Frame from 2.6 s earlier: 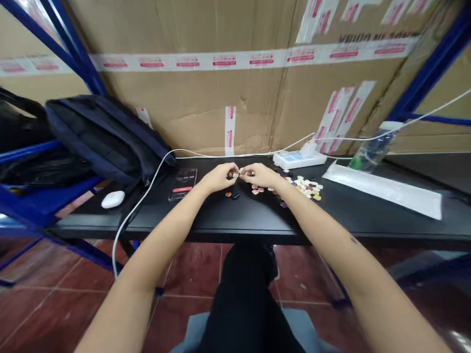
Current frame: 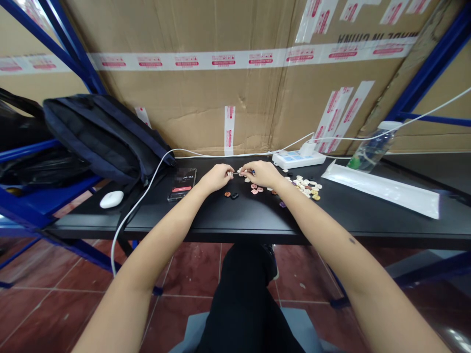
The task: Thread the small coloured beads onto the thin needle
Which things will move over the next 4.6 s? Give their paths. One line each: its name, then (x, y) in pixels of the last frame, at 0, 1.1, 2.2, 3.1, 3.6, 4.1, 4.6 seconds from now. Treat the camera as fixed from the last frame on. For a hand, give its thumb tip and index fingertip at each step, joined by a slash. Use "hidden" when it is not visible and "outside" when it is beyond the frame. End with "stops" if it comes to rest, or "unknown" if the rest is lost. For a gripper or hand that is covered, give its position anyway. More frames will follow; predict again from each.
thin needle: (237, 173) (240, 170) (239, 163) stops
pale pink button bead: (230, 174) (236, 174) (240, 172) (241, 172) (240, 172) (239, 173) hidden
left hand: (231, 177)/(235, 174) (239, 178)/(244, 173) (237, 175)/(243, 171) (216, 177)/(218, 176) (216, 176)/(220, 174) (238, 178)/(238, 171) (233, 174)/(235, 173)

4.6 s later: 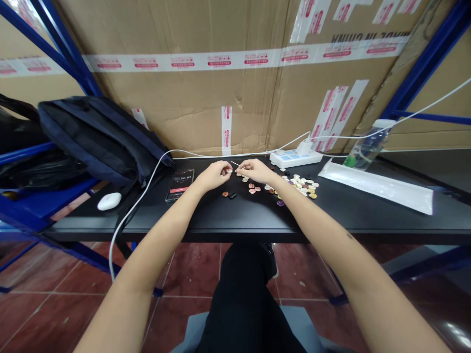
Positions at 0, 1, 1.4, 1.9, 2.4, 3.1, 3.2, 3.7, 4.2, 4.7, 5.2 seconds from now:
cream button bead: hidden (226, 177) (229, 178) (232, 179) (236, 181) (232, 183) (233, 184) (234, 183) (235, 182) (231, 176) (224, 170)
left hand: (230, 174)/(232, 173) (224, 177)/(226, 176) (225, 178)/(228, 179) (225, 176)/(227, 176) (228, 179)/(236, 178) (226, 185)/(239, 185) (226, 187)/(239, 186) (235, 186)/(236, 185) (234, 187)/(240, 185) (231, 181)/(235, 178) (225, 174)/(228, 170)
right hand: (236, 172)/(238, 174) (237, 172)/(238, 175) (238, 172)/(239, 174) (245, 177)/(238, 175) (244, 172)/(239, 171) (244, 170)/(242, 168) (244, 170)/(242, 168) (245, 170)/(243, 166) (246, 166)/(243, 166) (248, 166)/(240, 164) (242, 172)/(239, 172)

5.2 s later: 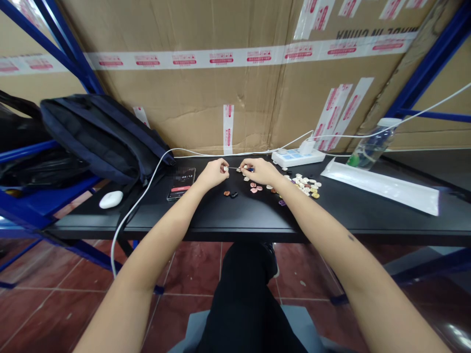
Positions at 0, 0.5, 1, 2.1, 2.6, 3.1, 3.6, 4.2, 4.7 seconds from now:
cream button bead: (225, 169) (226, 170) (227, 171) (228, 172) (228, 172) (228, 172) (229, 170) (236, 173) (237, 170)
left hand: (226, 173)/(229, 169) (227, 174)/(230, 170) (227, 174)/(231, 170) (228, 174)/(233, 170) (228, 174)/(232, 169) (228, 174)/(232, 170) (230, 174)/(234, 170) (240, 178)/(239, 172) (242, 175)/(235, 171)

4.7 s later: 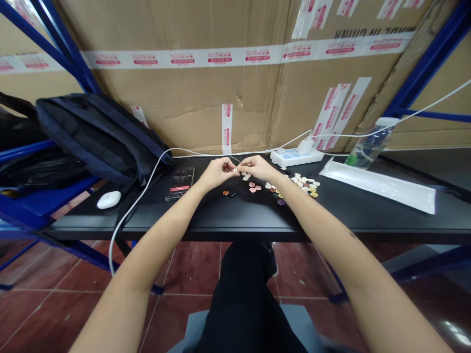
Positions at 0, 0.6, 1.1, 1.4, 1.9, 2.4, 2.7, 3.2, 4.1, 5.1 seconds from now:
thin needle: (235, 160) (238, 158) (239, 157) (241, 157) (241, 157) (237, 164) (237, 172) (234, 169) (230, 175) (233, 158)
cream button bead: (235, 170) (236, 169) (236, 168) (237, 167) (237, 167) (235, 173) (233, 177) (224, 176) stops
left hand: (241, 175)/(234, 171) (242, 174)/(234, 171) (242, 173)/(234, 171) (242, 171)/(234, 169) (240, 171)/(233, 167) (237, 179)/(234, 174) (236, 183)/(234, 178) (224, 170)/(227, 168) (224, 166)/(225, 165) (233, 167)/(233, 164)
right hand: (238, 169)/(238, 173) (236, 169)/(238, 172) (236, 168)/(238, 171) (236, 167)/(240, 170) (238, 167)/(240, 169) (238, 174)/(242, 177) (238, 179)/(242, 180) (241, 179)/(242, 182) (235, 178)/(234, 179) (236, 166)/(236, 169)

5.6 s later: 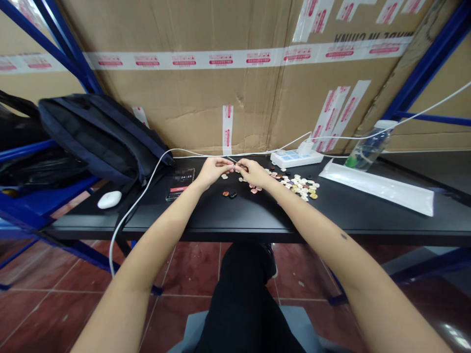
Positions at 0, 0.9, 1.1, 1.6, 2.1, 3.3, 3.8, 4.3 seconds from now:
thin needle: (233, 160) (233, 158) (233, 158) (235, 157) (236, 157) (237, 158) (236, 175) (234, 175)
pale button bead: (236, 167) (236, 166) (236, 166) (235, 166) (235, 165) (230, 164) stops
right hand: (236, 167)/(236, 170) (236, 166)/(236, 171) (236, 167)/(237, 172) (235, 164)/(241, 171) (236, 168)/(236, 171) (240, 168)/(240, 169) (242, 181)/(242, 180) (238, 182)/(240, 181)

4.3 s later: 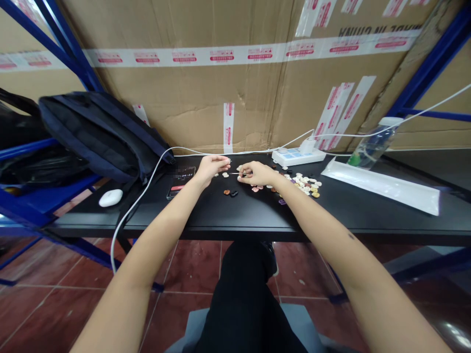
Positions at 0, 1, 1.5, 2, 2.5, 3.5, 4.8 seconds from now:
thin needle: (235, 174) (238, 160) (237, 160) (238, 158) (241, 156) stops
pale pink button bead: (240, 176) (239, 167) (238, 168) (239, 167) (238, 166) (239, 163) (236, 162)
left hand: (232, 161)/(229, 161) (238, 167)/(235, 166) (239, 168)/(236, 166) (240, 168)/(236, 165) (241, 167)/(237, 165) (241, 164)/(238, 162) (241, 168)/(236, 164)
right hand: (239, 181)/(241, 179) (238, 169)/(239, 171) (237, 169)/(238, 172) (236, 169)/(238, 169) (235, 168)/(240, 169) stops

